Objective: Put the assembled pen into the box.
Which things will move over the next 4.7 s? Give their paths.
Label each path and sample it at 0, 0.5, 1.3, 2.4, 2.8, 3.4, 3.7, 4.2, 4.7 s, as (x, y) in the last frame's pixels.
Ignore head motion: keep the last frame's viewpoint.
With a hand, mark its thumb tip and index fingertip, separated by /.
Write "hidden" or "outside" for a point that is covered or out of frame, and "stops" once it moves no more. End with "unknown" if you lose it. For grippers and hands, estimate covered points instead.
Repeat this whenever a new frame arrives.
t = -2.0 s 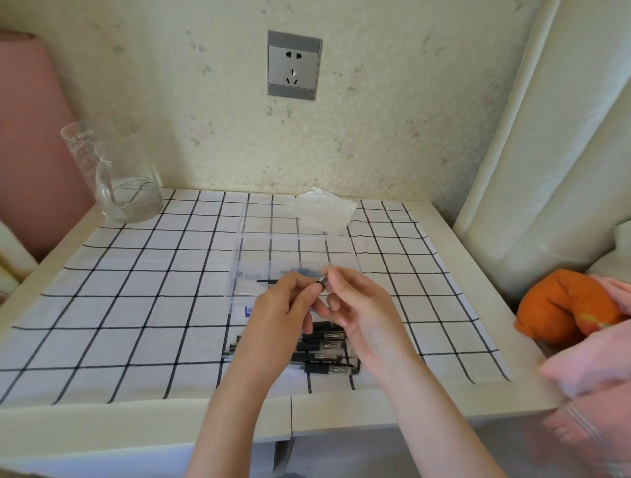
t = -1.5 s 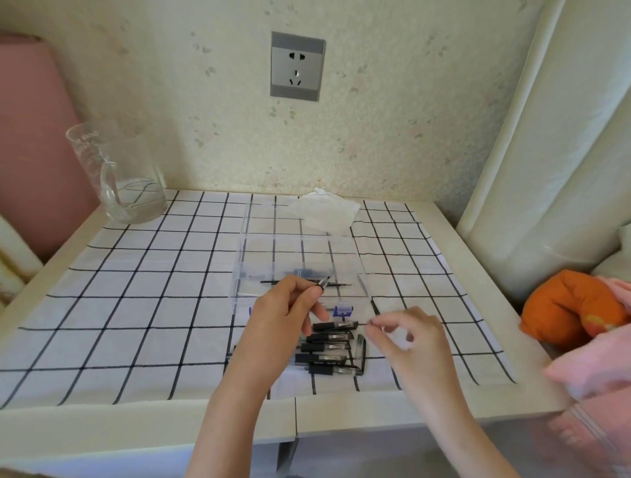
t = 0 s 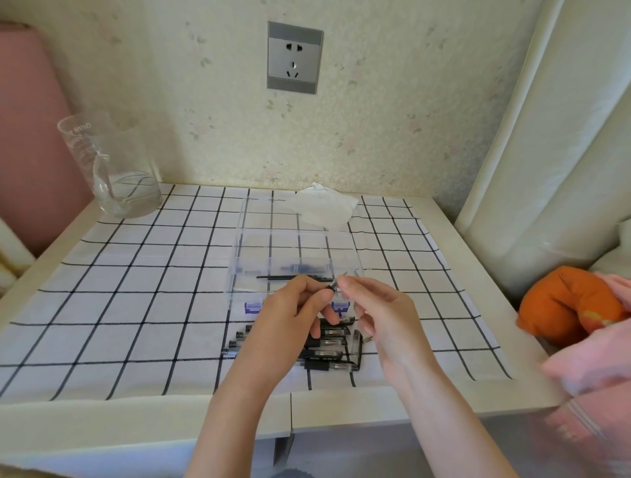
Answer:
black gel pen: (321, 290) (306, 287) (308, 289) (303, 289) (297, 284) (299, 284) (299, 284) (295, 280) (306, 284)
black ink refill: (336, 285) (407, 267) (376, 313) stops
black ink refill: (291, 278) (291, 278) (291, 278) (300, 276) (343, 247) (350, 248) (347, 250) (310, 266) (319, 271)
left hand: (328, 287)/(336, 295) (308, 283)/(316, 289) (310, 283)/(315, 290) (308, 283)/(314, 291) (303, 280)/(313, 286) (301, 278)/(315, 277) (302, 280)/(314, 277) (302, 274)/(313, 274) (307, 281)/(317, 282)
right hand: (340, 279)/(338, 282) (411, 227)/(405, 236) (339, 242)/(333, 243) (326, 257)/(307, 257) (360, 227)/(345, 241) (370, 222)/(356, 241) (365, 225)/(353, 242) (303, 261)/(301, 290) (363, 329)/(358, 328)

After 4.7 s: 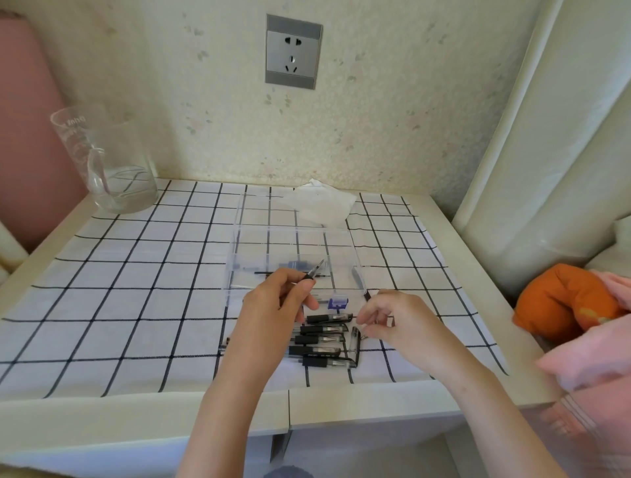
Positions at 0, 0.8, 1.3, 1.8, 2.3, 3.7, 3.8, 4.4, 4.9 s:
silver pen tip cone: (363, 330) (346, 273) (328, 263) (317, 275) (316, 275) (321, 275) (323, 275) (320, 270) (316, 271)
left hand: (305, 277)/(315, 278) (312, 280)/(320, 285) (313, 280)/(321, 285) (313, 280)/(321, 282) (311, 279)/(321, 282) (317, 277)/(325, 281) (319, 278)/(325, 281) (318, 275)/(328, 279) (308, 277)/(316, 283)
right hand: (361, 326)/(356, 325) (351, 276)/(343, 271) (329, 260)/(324, 255) (314, 263)/(307, 274) (315, 267)/(308, 269) (324, 271)/(314, 269) (321, 269)/(315, 276) (325, 262)/(312, 264) (352, 315)/(355, 324)

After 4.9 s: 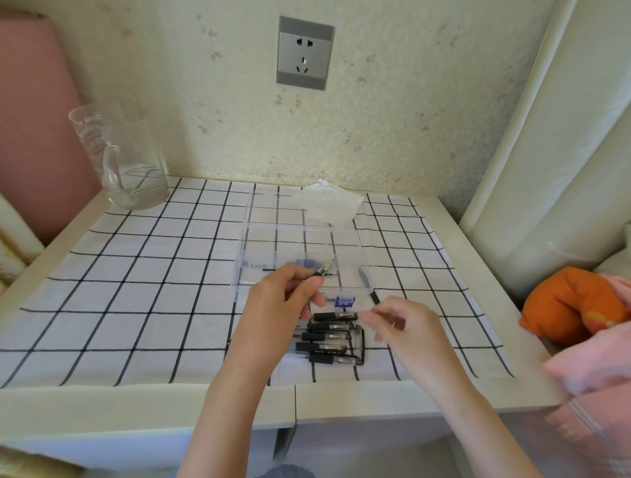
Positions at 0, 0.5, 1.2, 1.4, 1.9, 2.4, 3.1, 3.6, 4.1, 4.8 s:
black gel pen: (314, 277) (316, 282) (323, 286) (324, 287) (324, 286) (349, 214) (299, 245) stops
black gel pen: (322, 316) (322, 316) (322, 316) (322, 316) (322, 316) (322, 316) (322, 316) (322, 317) (327, 292) (323, 295)
clear pen cap with black clip: (359, 344) (374, 334) (355, 266) (348, 272) (342, 276) (383, 209) (331, 249) stops
clear pen cap with black clip: (346, 316) (346, 316) (346, 316) (346, 316) (346, 316) (346, 316) (346, 316) (344, 314) (356, 278) (359, 280)
left hand: (316, 274)/(324, 280) (318, 280)/(325, 285) (327, 284)/(334, 285) (331, 286)/(336, 287) (329, 287)/(341, 284) (301, 281)/(311, 275) (295, 305)/(314, 287) (307, 302)/(314, 297) (324, 294)/(335, 277) (346, 279)/(352, 275)
right hand: (359, 313)/(362, 322) (364, 322)/(368, 310) (363, 263)/(357, 249) (354, 267)/(347, 253) (343, 277)/(336, 266) (386, 213)/(384, 202) (355, 237)/(342, 230) (357, 269)/(341, 263) (348, 283)/(347, 282) (350, 281)/(342, 284)

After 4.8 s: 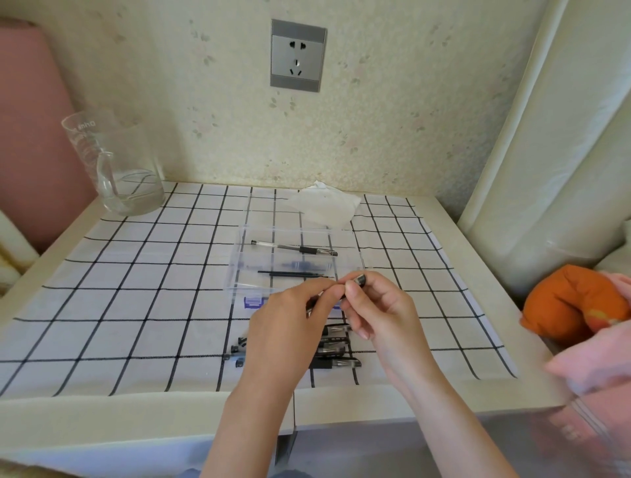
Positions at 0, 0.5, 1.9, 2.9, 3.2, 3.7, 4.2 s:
black gel pen: (317, 299) (305, 288) (328, 288) stops
clear pen cap with black clip: (355, 283) (373, 300) (355, 342) stops
silver pen tip cone: hidden (325, 275) (348, 278) (342, 272) (341, 274) (343, 274) (344, 279)
left hand: (343, 282)/(349, 277) (320, 273)/(331, 270) (339, 287)/(346, 293) (327, 278)/(343, 293) (326, 279)/(343, 289) (327, 280)/(341, 292) (329, 280)/(343, 297)
right hand: (347, 283)/(338, 286) (364, 292)/(362, 306) (346, 267)/(339, 274) (346, 270)/(330, 266) (346, 273)/(331, 267) (344, 269)/(331, 272) (343, 273)/(335, 277)

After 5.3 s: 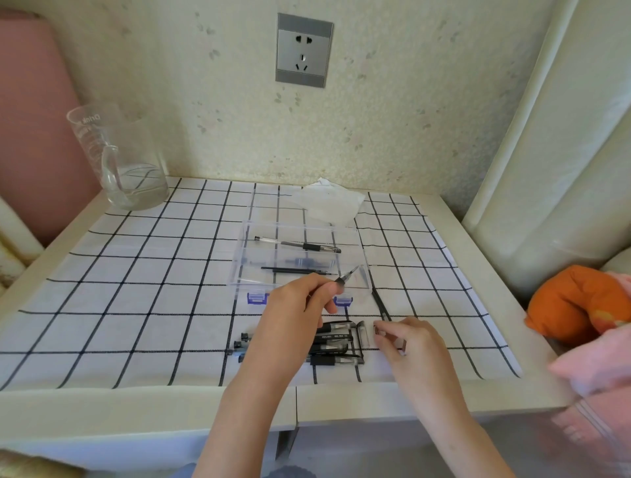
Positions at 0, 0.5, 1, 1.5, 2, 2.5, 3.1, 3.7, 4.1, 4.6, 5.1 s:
black gel pen: (330, 287) (332, 287) (335, 290) (327, 295) (326, 293) (327, 295) (323, 305) (323, 305) (317, 294) (315, 291) (312, 291)
black ink refill: (350, 273) (351, 274) (356, 281) (404, 255) (385, 307) stops
black ink refill: (295, 269) (295, 269) (295, 269) (295, 269) (295, 269) (295, 269) (295, 271) (306, 255) (340, 244) (368, 254) (366, 257)
left hand: (332, 279)/(348, 292) (333, 278)/(346, 292) (339, 283)/(350, 300) (328, 286)/(341, 298) (326, 285)/(339, 296) (328, 286)/(339, 297) (323, 296)/(334, 306) (322, 295)/(334, 304) (314, 286)/(327, 296) (319, 286)/(325, 285) (317, 286)/(322, 287)
right hand: (376, 331)/(370, 322) (384, 320)/(373, 323) (363, 278)/(353, 280) (420, 222)/(415, 231) (376, 265)/(376, 275) (319, 254)/(312, 255) (320, 265)/(315, 271) (316, 264)/(302, 254) (352, 235)/(339, 233) (401, 227)/(384, 241) (398, 230)/(382, 245)

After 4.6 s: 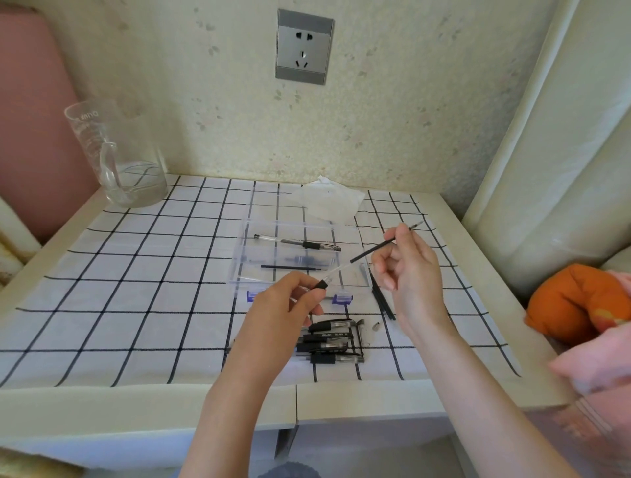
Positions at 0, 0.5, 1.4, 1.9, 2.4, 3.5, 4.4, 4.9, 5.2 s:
silver pen tip cone: (376, 326) (376, 326) (376, 326) (371, 308) (346, 262) (334, 276) stops
black ink refill: (370, 251) (368, 254) (325, 268) (330, 271) (335, 274) hidden hidden hidden hidden
right hand: (401, 225)/(385, 239) (398, 228)/(383, 243) (368, 310)/(362, 305) (368, 306)/(367, 308) (352, 261)/(341, 256) (334, 273)/(325, 268) (336, 271)/(333, 278) (334, 265)/(324, 261) (339, 267)/(327, 269)

